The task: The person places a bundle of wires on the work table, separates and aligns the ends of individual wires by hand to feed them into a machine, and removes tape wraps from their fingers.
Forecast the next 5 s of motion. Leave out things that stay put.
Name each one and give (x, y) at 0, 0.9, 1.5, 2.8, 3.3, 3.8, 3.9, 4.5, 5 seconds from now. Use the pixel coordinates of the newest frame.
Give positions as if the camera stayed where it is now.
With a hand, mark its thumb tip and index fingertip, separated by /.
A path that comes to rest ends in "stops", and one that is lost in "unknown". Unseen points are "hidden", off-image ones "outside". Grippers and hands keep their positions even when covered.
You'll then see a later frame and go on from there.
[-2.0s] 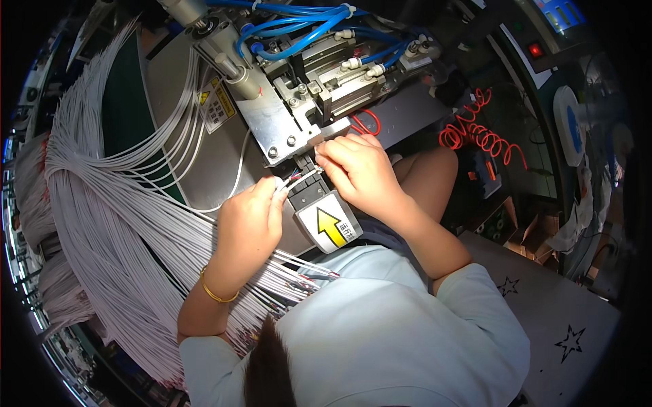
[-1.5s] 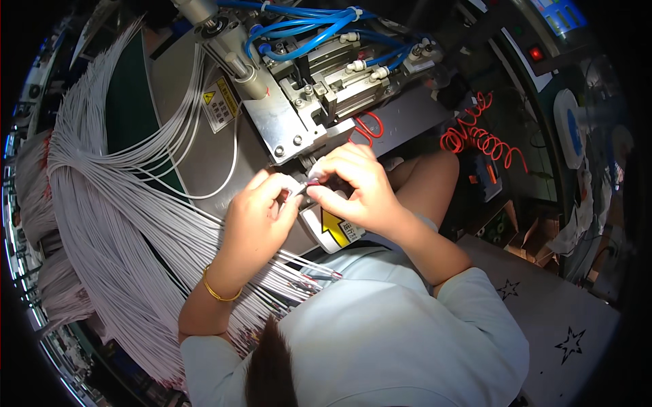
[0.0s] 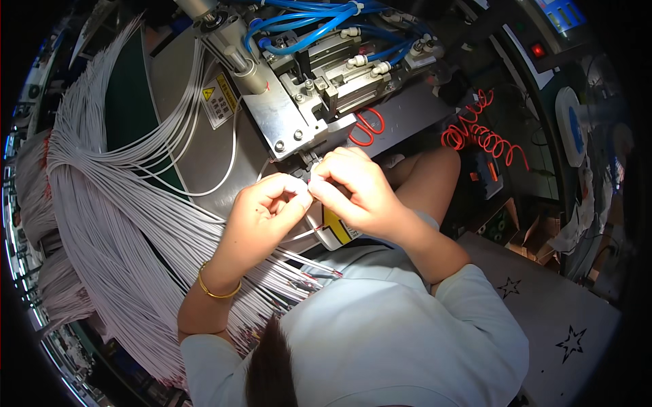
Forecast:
white cable with stripped end: (308, 188) (307, 174) (315, 172) (240, 160) stops
white cable with stripped end: (304, 235) (304, 235) hidden (302, 188) (306, 182) (305, 178) (306, 176) (310, 176) (250, 178)
left hand: (307, 197)/(308, 195) (293, 192)/(290, 190) (325, 207)/(309, 193) (303, 191)/(307, 193) (300, 195)/(302, 193) (293, 191)/(287, 183) (292, 192)/(287, 184) (320, 201)/(311, 190) (380, 336)/(386, 335)
right hand: (317, 189)/(322, 185) (328, 156)/(336, 162) (330, 160)/(332, 161) (313, 190)/(314, 184) (324, 172)/(326, 171) (328, 159)/(335, 163) (328, 159)/(334, 162) (329, 161)/(334, 166) (343, 171)/(346, 176)

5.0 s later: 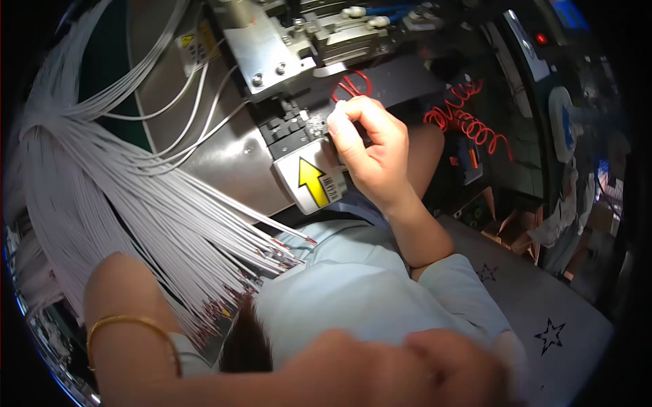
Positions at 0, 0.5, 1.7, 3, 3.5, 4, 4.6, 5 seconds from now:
left hand: (374, 314)/(381, 312) (444, 299)/(453, 290) outside outside (256, 390)/(244, 387) (370, 322)/(344, 321) (296, 172)/(291, 195) (305, 208)/(292, 214)
right hand: (326, 122)/(329, 129) (319, 134)/(323, 135) (316, 131)/(321, 132) (300, 142)/(306, 144) (312, 139)/(318, 141) (308, 141)/(312, 141) (323, 129)/(326, 131) (323, 129)/(327, 130)

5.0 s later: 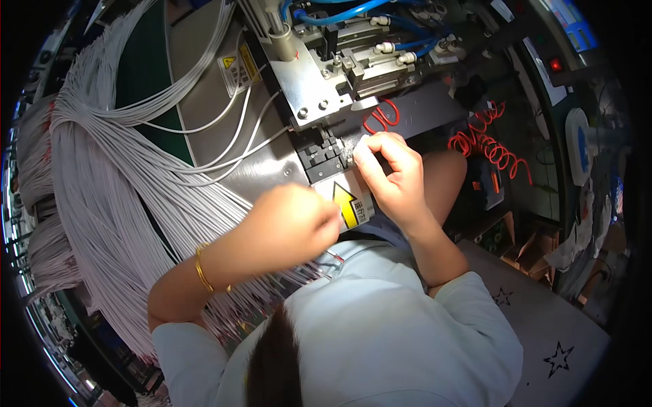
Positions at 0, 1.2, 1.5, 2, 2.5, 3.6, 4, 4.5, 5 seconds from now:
white cable with stripped end: (321, 247) (326, 163) (330, 165) (331, 162) (325, 154) (229, 119) (229, 119) (229, 119) hidden
white cable with stripped end: hidden (315, 248) (315, 248) (315, 248) (315, 248) (324, 201) (332, 164) (334, 167) (329, 160)
left hand: (335, 224)/(323, 229) (325, 171)/(327, 172) (326, 176)/(326, 176) (321, 178)/(318, 180) (303, 172)/(295, 172) (329, 209)/(322, 206) (332, 174)/(332, 168) (331, 178)/(326, 175) (327, 173)/(323, 173)
right hand: (356, 153)/(360, 154) (335, 168)/(334, 161) (334, 172)/(335, 167) (336, 159)/(337, 161) (343, 145)/(346, 150) (361, 136)/(363, 141) (340, 167)/(342, 155) (341, 175)/(343, 167) (335, 160)/(336, 159)

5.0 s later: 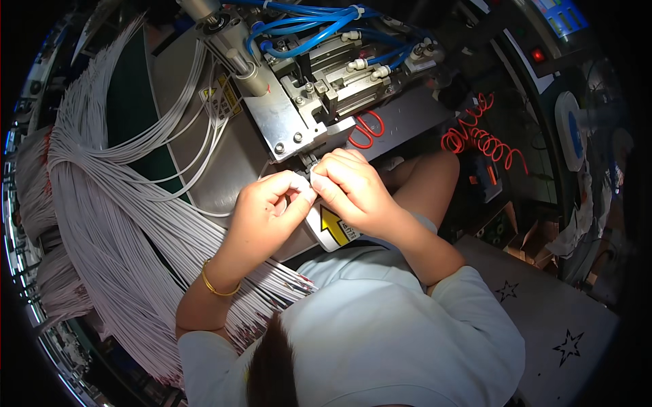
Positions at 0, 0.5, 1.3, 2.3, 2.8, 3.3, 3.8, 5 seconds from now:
white cable with stripped end: (309, 183) (306, 177) (311, 177) (252, 158) stops
white cable with stripped end: hidden hidden hidden hidden (300, 171) (295, 189) (299, 189) (283, 235)
left hand: (311, 194)/(307, 194) (290, 197)/(283, 196) (301, 199)/(296, 194) (304, 266)/(294, 261) (312, 194)/(297, 199) (308, 204)/(289, 208) (310, 216)/(287, 210) (240, 368)/(252, 336)
right hand: (316, 181)/(317, 179) (325, 157)/(331, 165) (338, 162)/(342, 162) (314, 329)/(299, 329) (402, 204)/(395, 176) (341, 212)/(338, 201) (415, 311)/(406, 268) (465, 307)/(454, 297)

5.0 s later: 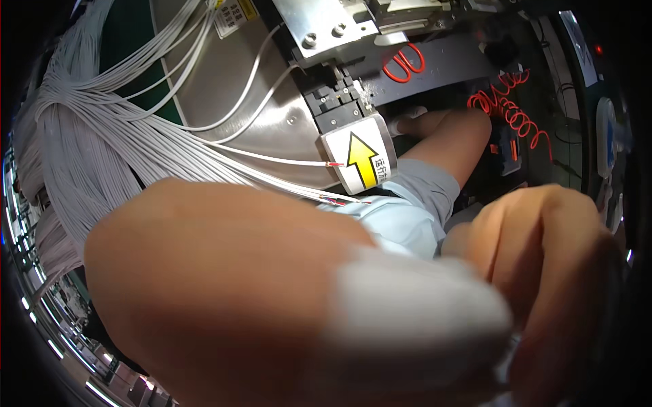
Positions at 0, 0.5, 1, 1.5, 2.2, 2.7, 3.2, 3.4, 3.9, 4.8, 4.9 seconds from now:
white cable with stripped end: (301, 163) (301, 163) (301, 163) (314, 174) (317, 179) (317, 179) (317, 179) (317, 179) (326, 105) (336, 109) (337, 114)
left hand: (222, 362)/(240, 322) (227, 236)/(260, 197) (180, 216)/(215, 185) (283, 174)/(282, 161) (175, 369)/(136, 345) unknown

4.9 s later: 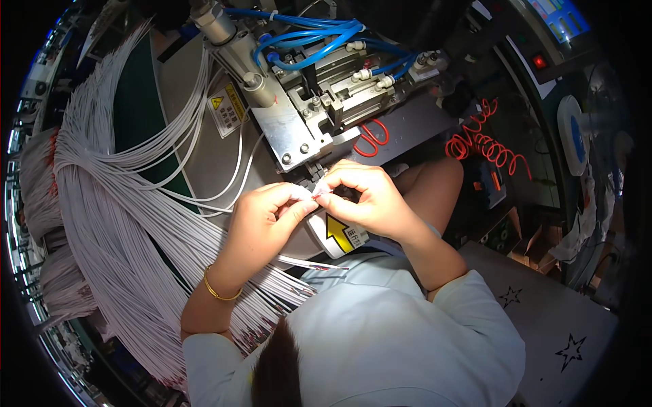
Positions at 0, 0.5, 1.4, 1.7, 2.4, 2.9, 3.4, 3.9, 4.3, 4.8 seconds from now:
white cable with stripped end: (312, 196) (311, 193) (314, 184) (316, 183) (317, 184) (318, 182) (254, 184) stops
white cable with stripped end: (304, 264) (304, 264) (304, 264) (304, 264) (304, 264) (304, 264) (309, 229) (307, 196) (307, 198) (313, 190)
left hand: (307, 205)/(305, 200) (302, 199)/(302, 204) (300, 200)/(292, 194) (322, 213)/(313, 207) (321, 214)/(310, 209) (323, 210)/(315, 201) (308, 235)/(307, 225) (308, 205)/(306, 198) (309, 205)/(299, 200) (308, 202)/(306, 200)
right hand: (322, 197)/(321, 193) (323, 198)/(327, 194) (330, 167)/(339, 173) (332, 167)/(335, 171) (331, 168)/(335, 169) (329, 168)/(335, 171) (348, 158)/(347, 165) (317, 199)/(319, 194) (315, 200)/(315, 192) (326, 199)/(332, 195)

